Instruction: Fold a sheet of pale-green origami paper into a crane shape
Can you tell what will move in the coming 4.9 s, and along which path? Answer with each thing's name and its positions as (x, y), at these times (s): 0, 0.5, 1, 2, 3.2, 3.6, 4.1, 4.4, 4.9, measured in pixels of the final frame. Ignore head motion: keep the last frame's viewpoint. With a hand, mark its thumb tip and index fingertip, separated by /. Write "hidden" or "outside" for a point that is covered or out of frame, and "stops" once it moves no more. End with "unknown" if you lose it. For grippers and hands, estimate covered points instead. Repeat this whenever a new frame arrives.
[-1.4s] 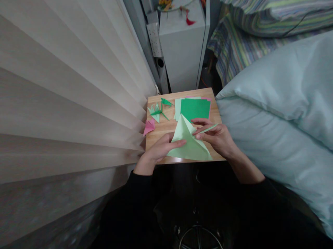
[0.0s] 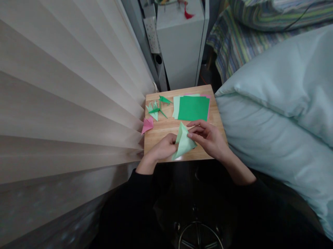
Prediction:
pale-green creased origami paper: (184, 141) (182, 141) (180, 136) (190, 141) (191, 139) (191, 139) (191, 138) (189, 135) (193, 136)
right hand: (186, 135)/(188, 129) (183, 140)/(185, 130) (185, 136)/(191, 133) (191, 133)/(196, 133) (190, 134)/(195, 131) (189, 134)/(195, 131) (188, 134)/(190, 132) stops

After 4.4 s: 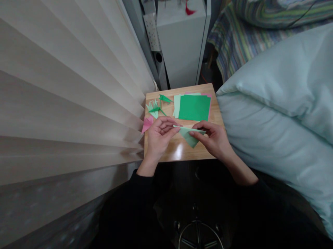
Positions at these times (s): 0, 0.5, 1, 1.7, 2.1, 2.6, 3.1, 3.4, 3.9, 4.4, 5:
pale-green creased origami paper: (190, 135) (194, 136) (193, 131) (193, 134) (193, 136) (193, 137) (192, 138) (192, 138) (190, 143) (187, 147) (188, 146)
left hand: (182, 128)/(173, 123) (182, 128)/(177, 127) (184, 130)/(177, 124) (185, 132)/(177, 124) (187, 133)/(179, 127) (188, 133)/(183, 132) (182, 128)/(181, 129) (188, 132)/(183, 131) stops
right hand: (188, 132)/(191, 133) (190, 131)/(193, 133) (190, 132)/(193, 134) (189, 134)/(190, 137) (188, 133)/(190, 137) (188, 134)/(190, 138) (188, 134)/(190, 139) (188, 134)/(190, 138) (187, 134)/(188, 139) stops

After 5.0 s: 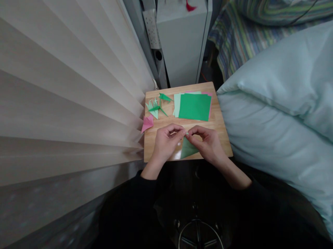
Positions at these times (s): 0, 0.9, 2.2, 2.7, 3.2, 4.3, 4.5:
pale-green creased origami paper: (188, 146) (187, 144) (179, 135) (184, 128) (187, 148) (186, 141) (188, 139)
left hand: (189, 131)/(186, 133) (186, 128)/(182, 132) (179, 132)/(179, 130) (178, 131)/(171, 129) (174, 133)/(181, 137) (187, 140)/(186, 133) (186, 141)/(184, 135)
right hand: (186, 135)/(187, 139) (184, 137)/(187, 140) (189, 136)/(184, 140) (191, 133)/(194, 125) (198, 143)/(196, 137) (194, 128)/(198, 126) (193, 130)/(192, 126)

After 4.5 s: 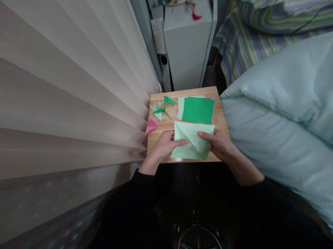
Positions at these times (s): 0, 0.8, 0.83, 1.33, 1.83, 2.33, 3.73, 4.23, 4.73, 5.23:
pale-green creased origami paper: (191, 141) (189, 139) (188, 139) (184, 144) (193, 142) (194, 141) (194, 124) (189, 128) (188, 137) (198, 158)
right hand: (196, 133)/(195, 128) (193, 132)/(187, 130) (192, 133)/(186, 128) (190, 146)/(178, 136) (200, 129)/(197, 134) (201, 128)/(200, 130) (197, 134)/(194, 126) (194, 134)/(191, 132) (196, 136)/(193, 138) (188, 149)/(195, 144)

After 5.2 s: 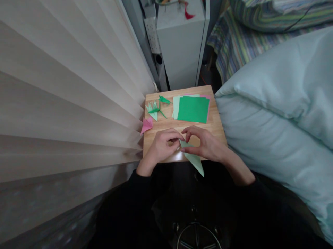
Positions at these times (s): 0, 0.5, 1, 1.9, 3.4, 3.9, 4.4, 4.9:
pale-green creased origami paper: (193, 158) (196, 156) (198, 157) (181, 126) (187, 121) (185, 122) (191, 121) (191, 117)
left hand: (176, 140)/(184, 142) (178, 140)/(181, 140) (183, 146)/(181, 135) (168, 128)/(169, 126) (175, 131)/(172, 134) (171, 128)/(168, 132) (177, 130)/(174, 128) (176, 128)/(170, 132)
right hand: (182, 149)/(189, 144) (184, 145)/(187, 147) (186, 141)/(191, 137) (185, 136)/(190, 114) (206, 117)/(197, 126) (194, 133)/(193, 122) (188, 130)/(191, 132) (189, 129)/(194, 132)

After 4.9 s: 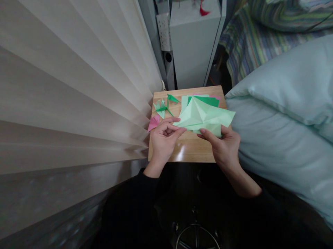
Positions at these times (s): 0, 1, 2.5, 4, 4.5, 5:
pale-green creased origami paper: (203, 117) (229, 109) (245, 111) (226, 101) (229, 98) (229, 99)
left hand: (186, 127)/(180, 131) (216, 115)/(210, 120) (204, 111)/(202, 107) (201, 109)/(194, 109) (188, 108)/(186, 109) (197, 114)/(195, 111)
right hand: (200, 129)/(205, 133) (211, 119)/(212, 120) (222, 115)/(225, 117) (219, 119)/(231, 107) (223, 116)/(227, 118) (226, 114)/(229, 119)

